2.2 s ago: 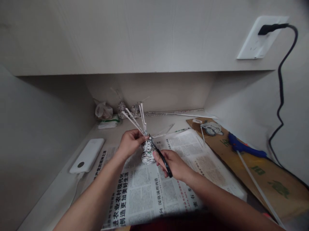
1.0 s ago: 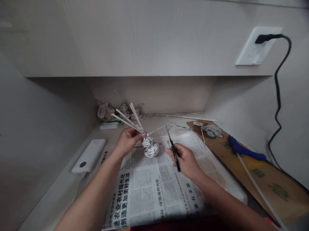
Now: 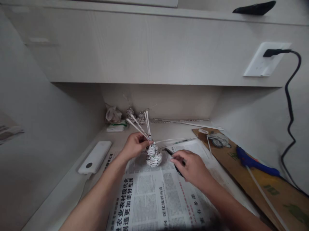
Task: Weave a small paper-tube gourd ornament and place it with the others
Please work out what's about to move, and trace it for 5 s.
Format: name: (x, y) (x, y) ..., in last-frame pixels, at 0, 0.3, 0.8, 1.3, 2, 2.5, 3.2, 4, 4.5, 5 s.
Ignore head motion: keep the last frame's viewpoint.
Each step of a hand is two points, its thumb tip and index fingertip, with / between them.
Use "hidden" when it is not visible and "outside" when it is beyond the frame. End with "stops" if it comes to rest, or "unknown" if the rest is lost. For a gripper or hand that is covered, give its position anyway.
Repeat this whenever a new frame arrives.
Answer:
woven paper-tube gourd with protruding spokes: (154, 155) (155, 159) (154, 158) (155, 158) (156, 159) (157, 161) (155, 156) (160, 158) (165, 161) (171, 161)
black scissors: (175, 158) (175, 159) (176, 161) (178, 161) (182, 167) stops
blue hot glue gun: (249, 160) (249, 160) (249, 160) (249, 160) (249, 160) (249, 160) (239, 153) (245, 150) (219, 143) (189, 164)
left hand: (153, 142)/(151, 142) (155, 146)/(154, 146) (155, 145)/(152, 146) (157, 145)/(152, 147) (158, 148)/(155, 147) (160, 150)/(158, 149) (153, 142)/(150, 141) (156, 144)/(152, 143) (161, 146)/(158, 145) (165, 147)/(163, 146)
right hand: (174, 159)/(173, 159) (158, 148)/(156, 143) (180, 157)/(180, 161) (185, 168)/(184, 165) (176, 158)/(174, 153) (166, 150)/(167, 158) (232, 152)/(229, 151) (252, 163)/(254, 155) (211, 149)/(211, 159) (182, 175)/(186, 185)

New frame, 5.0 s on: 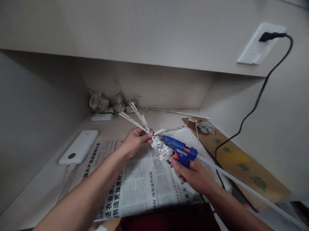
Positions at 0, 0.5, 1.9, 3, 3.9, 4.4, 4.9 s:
woven paper-tube gourd with protruding spokes: (161, 148) (162, 150) (158, 144) (154, 141) (154, 145) stops
black scissors: (172, 152) (172, 152) (172, 152) (170, 153) (160, 143) (161, 146) (159, 145)
blue hot glue gun: (180, 150) (174, 153) (226, 142) (224, 147) stops
left hand: (156, 134)/(154, 133) (156, 134)/(154, 135) (151, 131)/(149, 132) (141, 123)/(144, 127) (146, 128)/(146, 131) stops
right hand: (172, 159)/(175, 168) (171, 163)/(172, 155) (228, 148)/(231, 145) (178, 155)/(178, 151) (162, 147)/(169, 143) (161, 148)/(169, 154) (160, 149)/(169, 149)

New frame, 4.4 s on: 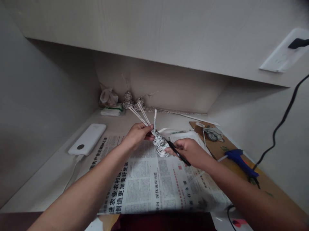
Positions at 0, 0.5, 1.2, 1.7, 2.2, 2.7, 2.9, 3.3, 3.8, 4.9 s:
woven paper-tube gourd with protruding spokes: (161, 146) (160, 146) (161, 152) (160, 152) (160, 153) (160, 144) (163, 144) (161, 145) (161, 143) (160, 147)
black scissors: (173, 148) (169, 147) (171, 145) (170, 143) (171, 143) (184, 149) (182, 149) (192, 152) stops
short paper-tube offcut: hidden hidden (146, 137) (149, 131) (145, 128) (142, 126) (144, 128) (141, 144) (136, 172) (136, 172)
left hand: (154, 127)/(154, 131) (154, 128)/(156, 130) (158, 130)/(157, 135) (156, 130)/(157, 135) (156, 129)/(156, 133) (153, 124)/(153, 128) (155, 126)/(155, 129) (157, 128)/(156, 132) (158, 127)/(157, 133) (164, 135)/(161, 135)
right hand: (169, 149)/(177, 157) (168, 150)/(177, 151) (174, 149)/(180, 144) (174, 147)/(178, 142) (174, 145)/(179, 142) (186, 152)/(191, 154) (181, 145)/(179, 143) (159, 136)/(160, 135) (161, 138)/(160, 140) (164, 137)/(164, 137)

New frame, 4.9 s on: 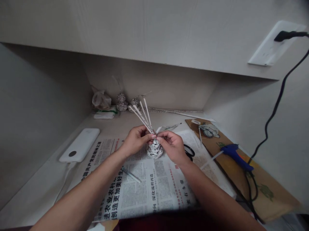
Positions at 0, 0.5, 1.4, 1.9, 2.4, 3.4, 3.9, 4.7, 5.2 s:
woven paper-tube gourd with protruding spokes: (154, 148) (153, 148) (156, 152) (153, 150) (158, 148) (157, 148) (158, 152) (158, 154) (156, 157)
blue hot glue gun: (233, 152) (233, 152) (233, 152) (233, 152) (231, 151) (214, 154) (200, 157) (175, 154) (171, 160)
left hand: (158, 136)/(154, 136) (156, 133)/(152, 134) (158, 137)/(157, 136) (156, 133)/(154, 134) (154, 132)/(152, 132) (153, 131)/(152, 132) (156, 135)/(155, 135) stops
right hand: (157, 138)/(158, 137) (156, 143)/(150, 138) (163, 149)/(154, 140) (158, 150)/(150, 138) (237, 160)/(237, 151) unknown

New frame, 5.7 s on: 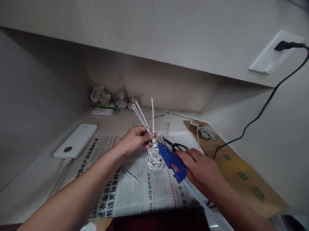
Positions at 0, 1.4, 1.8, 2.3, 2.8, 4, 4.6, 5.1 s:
woven paper-tube gourd with protruding spokes: (155, 156) (156, 158) (156, 160) (156, 161) (155, 163) (156, 160) (157, 161) (158, 156)
blue hot glue gun: (172, 162) (176, 159) (174, 162) (174, 165) (172, 166) (173, 163) (183, 139) (183, 135)
right hand: (183, 163)/(176, 155) (180, 163)/(175, 157) (181, 166)/(175, 158) (182, 169)/(175, 157) (180, 170)/(173, 159) (179, 170)/(174, 162) (168, 147)/(170, 145) (166, 141)/(169, 141)

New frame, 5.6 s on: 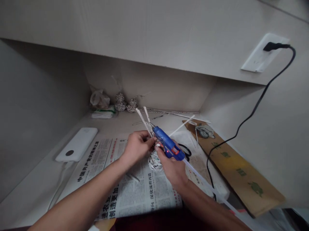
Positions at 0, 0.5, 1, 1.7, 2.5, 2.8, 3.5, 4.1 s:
woven paper-tube gourd with protruding spokes: (154, 158) (159, 156) (159, 162) (156, 149) (154, 149) stops
blue hot glue gun: (168, 142) (178, 138) (178, 134) (180, 137) (181, 136) (184, 148) (175, 148) (175, 147)
left hand: (156, 138)/(156, 142) (160, 145)/(158, 143) (160, 144)/(158, 142) (156, 145)/(156, 148) (159, 137)/(154, 138) (157, 135)/(153, 135) stops
right hand: (158, 146)/(160, 144) (161, 145)/(165, 142) (163, 143)/(166, 140) (163, 144)/(166, 141) (166, 141)/(167, 140) (173, 153)/(172, 150) (171, 157)/(170, 153) (170, 154)/(169, 152)

